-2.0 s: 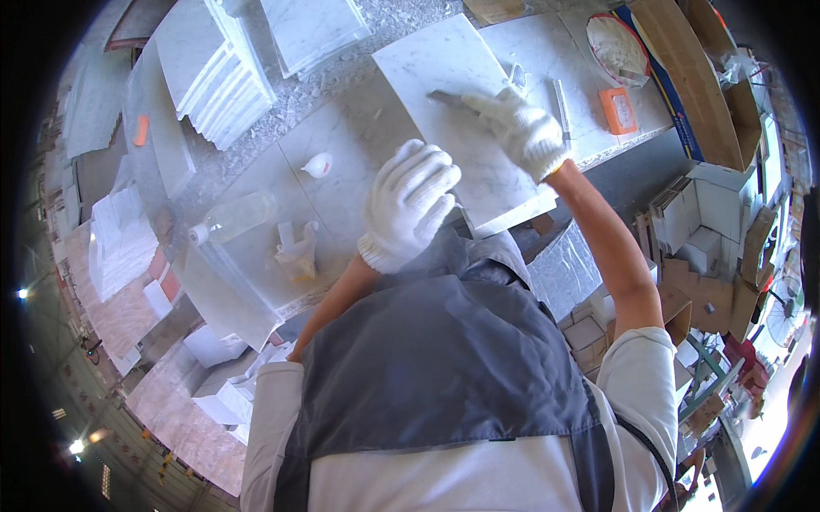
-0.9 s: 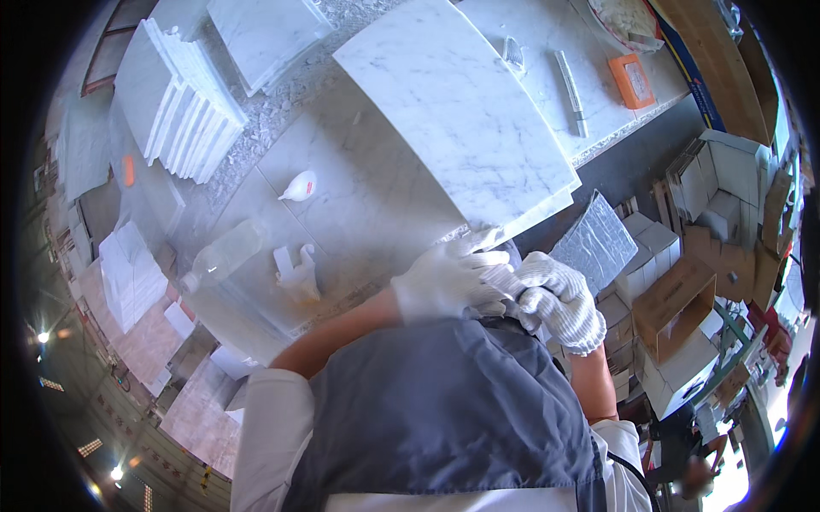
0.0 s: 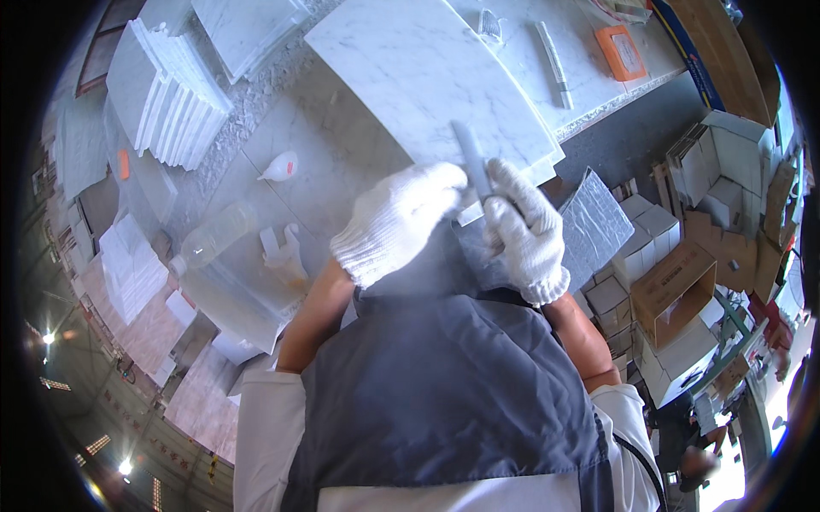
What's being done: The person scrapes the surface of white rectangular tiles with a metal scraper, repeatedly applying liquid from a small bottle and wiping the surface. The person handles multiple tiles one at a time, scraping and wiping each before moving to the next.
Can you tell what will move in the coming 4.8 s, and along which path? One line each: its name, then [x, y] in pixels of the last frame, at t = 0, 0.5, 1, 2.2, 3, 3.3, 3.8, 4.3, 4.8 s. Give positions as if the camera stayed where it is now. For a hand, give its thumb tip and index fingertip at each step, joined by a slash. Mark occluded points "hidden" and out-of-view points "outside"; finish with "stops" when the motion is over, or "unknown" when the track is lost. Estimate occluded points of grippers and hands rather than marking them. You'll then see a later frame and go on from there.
flat metal scraper blade: [471, 159] [410, 161] [435, 196] [426, 185] [404, 188] [404, 194] [394, 195] [385, 194] [392, 196]
small crumpled white rag: [489, 27] [489, 27] [489, 27] [406, 67] [413, 33] [411, 32] [405, 39] [422, 94] [428, 91]
left hand: [452, 188]/[456, 175] [450, 173]/[449, 161] [463, 208]/[463, 215] [445, 204]/[449, 194] [426, 206]/[432, 194] [425, 209]/[428, 198] [417, 212]/[420, 198] [408, 210]/[413, 197] [415, 213]/[420, 198]
right hand: [493, 202]/[494, 165] [538, 121]/[528, 92] [497, 17]/[479, 3] [439, 50]/[415, 45] [433, 50]/[420, 38] [430, 45]/[411, 38] [427, 40]/[411, 34] [450, 88]/[428, 82] [454, 96]/[432, 91]

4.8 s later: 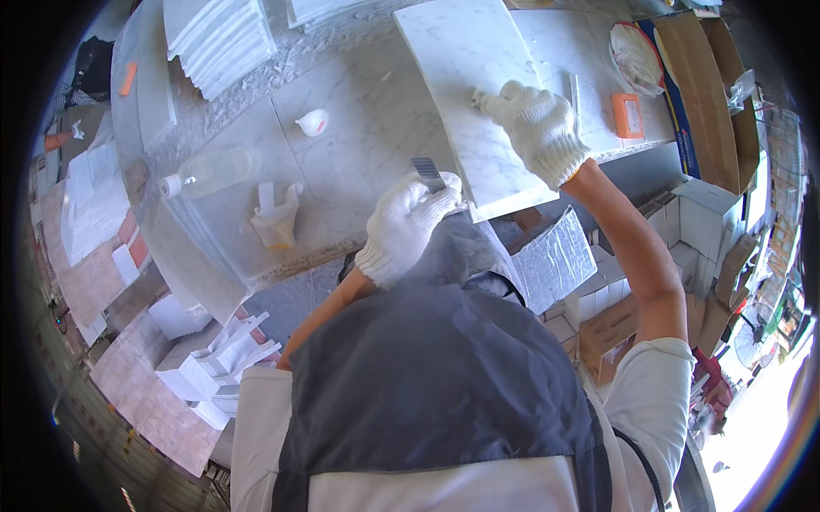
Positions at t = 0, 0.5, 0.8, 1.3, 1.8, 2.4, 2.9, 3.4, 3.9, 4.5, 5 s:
flat metal scraper blade: [429, 175] [441, 172] [456, 167] [549, 191] [627, 208] [573, 170] [541, 138] [532, 155] [556, 135] [541, 123] [488, 149]
small crumpled white rag: [480, 99] [542, 64] [555, 72] stops
left hand: [449, 195]/[452, 185] [459, 194]/[465, 189] [475, 187]/[482, 189] [512, 199]/[511, 183] [520, 232]/[539, 214] [417, 173]/[410, 142] [457, 139]/[437, 140] [446, 127]/[445, 130] [440, 133]/[436, 133] [436, 134]/[437, 130] [444, 125]/[441, 123]
right hand: [499, 109]/[481, 100] [554, 81]/[553, 58] [574, 97]/[594, 75] [562, 200]/[540, 186] [627, 218]/[618, 202] [573, 185]/[570, 174] [543, 157]/[550, 137] [535, 173]/[532, 159] [552, 154]/[549, 144] [541, 141]/[542, 129] [501, 162]/[499, 142]

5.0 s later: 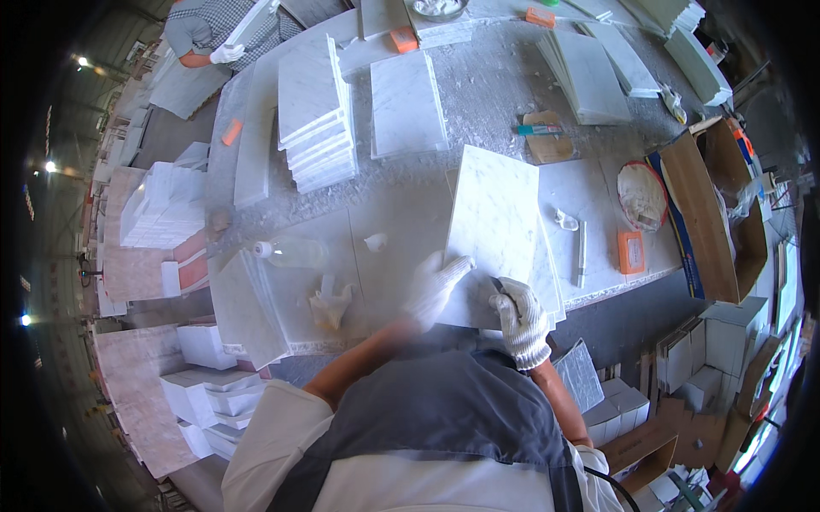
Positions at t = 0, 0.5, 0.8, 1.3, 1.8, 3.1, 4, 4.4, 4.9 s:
flat metal scraper blade: [498, 285] [537, 261] [518, 257] [522, 262] [522, 261] [592, 344] [593, 335] [587, 333] [576, 316]
white rectangular marble tile: [491, 234] [380, 154] [308, 99] [297, 85] stops
left hand: [469, 264]/[468, 261] [348, 170]/[349, 168] [279, 115]/[286, 118] [272, 96]/[284, 98] [274, 97]/[266, 110] [524, 335]/[547, 308] [507, 229]/[518, 202] [522, 344]/[545, 314] [454, 313]/[462, 285]
right hand: [506, 296]/[507, 281] [533, 277]/[536, 260] [523, 268]/[523, 255] [526, 272]/[526, 260] [524, 270]/[526, 260] [585, 352]/[588, 342] [586, 347]/[582, 337] [581, 343]/[574, 334] [566, 333]/[557, 321]

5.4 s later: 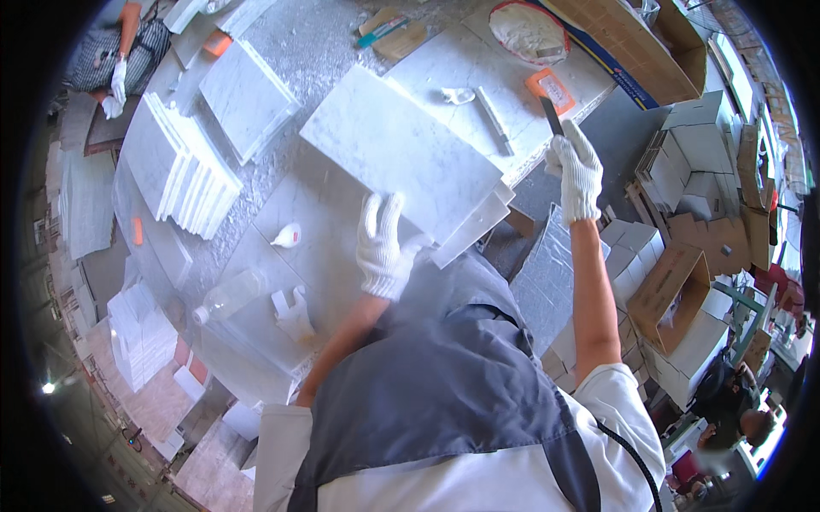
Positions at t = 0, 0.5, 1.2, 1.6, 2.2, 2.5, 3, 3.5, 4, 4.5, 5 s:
flat metal scraper blade: [552, 118] [523, 54] [525, 54] [509, 139] [453, 220] [472, 206] [472, 213] [435, 214] [437, 198] [487, 195] [484, 189]
small white squeeze bottle: [287, 236] [287, 236] [287, 236] [287, 236] [287, 236] [287, 236] [286, 237] [282, 235] [279, 233] [351, 239] [390, 233]
left hand: [427, 237]/[396, 196] [426, 238]/[391, 199] [428, 238]/[392, 199] [426, 234]/[397, 195] [409, 238]/[389, 205] [358, 257]/[330, 241] [310, 237]/[288, 236] [297, 230]/[289, 229] [296, 226]/[289, 222] [363, 232]/[349, 211] [391, 243]/[380, 217]
right hand: [560, 137]/[565, 123] [532, 64]/[533, 55] [535, 63]/[534, 57] [532, 156]/[526, 142] [474, 234]/[471, 215] [485, 226]/[492, 201] [487, 233]/[483, 215] [456, 232]/[443, 209] [455, 233]/[448, 205] [495, 222]/[502, 200] [491, 215]/[497, 196]

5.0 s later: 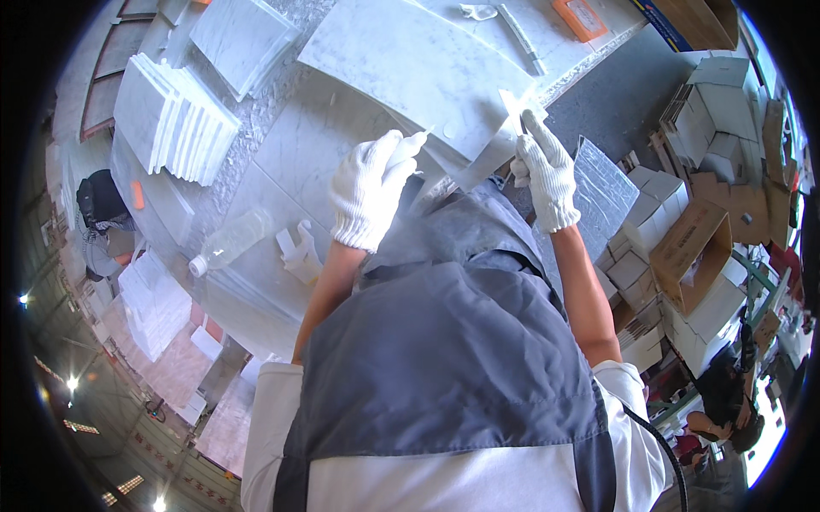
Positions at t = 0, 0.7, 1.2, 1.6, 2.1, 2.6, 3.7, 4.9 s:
flat metal scraper blade: [512, 108] [487, 100] [485, 100] [485, 100] [484, 101] [500, 100] [529, 108] [565, 118]
small white squeeze bottle: [407, 148] [425, 154] [428, 154] [427, 154] [428, 154] [411, 154] [302, 157] [302, 157]
left hand: [408, 166]/[394, 137] [422, 180]/[409, 148] [429, 177]/[413, 153] [432, 177]/[413, 157] [435, 177]/[416, 154] [413, 175]/[396, 145] [419, 168]/[392, 133] [434, 150]/[441, 114]
right hand: [522, 135]/[526, 117] [501, 124]/[501, 102] [499, 125]/[501, 102] [499, 124]/[501, 102] [500, 125]/[501, 101] [514, 123]/[516, 103] [538, 136]/[524, 118] [555, 141]/[547, 138]

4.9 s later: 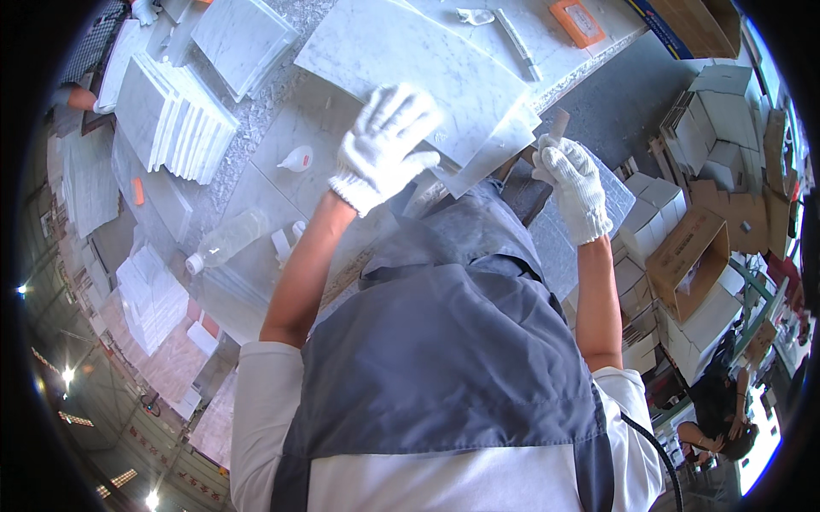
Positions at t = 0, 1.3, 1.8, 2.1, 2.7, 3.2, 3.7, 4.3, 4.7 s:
flat metal scraper blade: [559, 125] [514, 113] [464, 116] [446, 113] [435, 116] [433, 137] [432, 112] [430, 124] [484, 87]
left hand: [426, 154]/[434, 120] [378, 83]/[353, 55] [389, 102]/[374, 80] [394, 98]/[378, 70] [393, 98]/[376, 71] [392, 98]/[376, 71] [393, 98]/[377, 72] [392, 98]/[377, 72] [387, 84]/[381, 63]
right hand: [548, 148]/[541, 144] [521, 147]/[525, 117] [485, 148]/[482, 115] [473, 142]/[461, 114] [469, 137]/[445, 110] [472, 128]/[442, 120] [472, 114]/[439, 99] [472, 117]/[435, 111] [511, 124]/[498, 82]

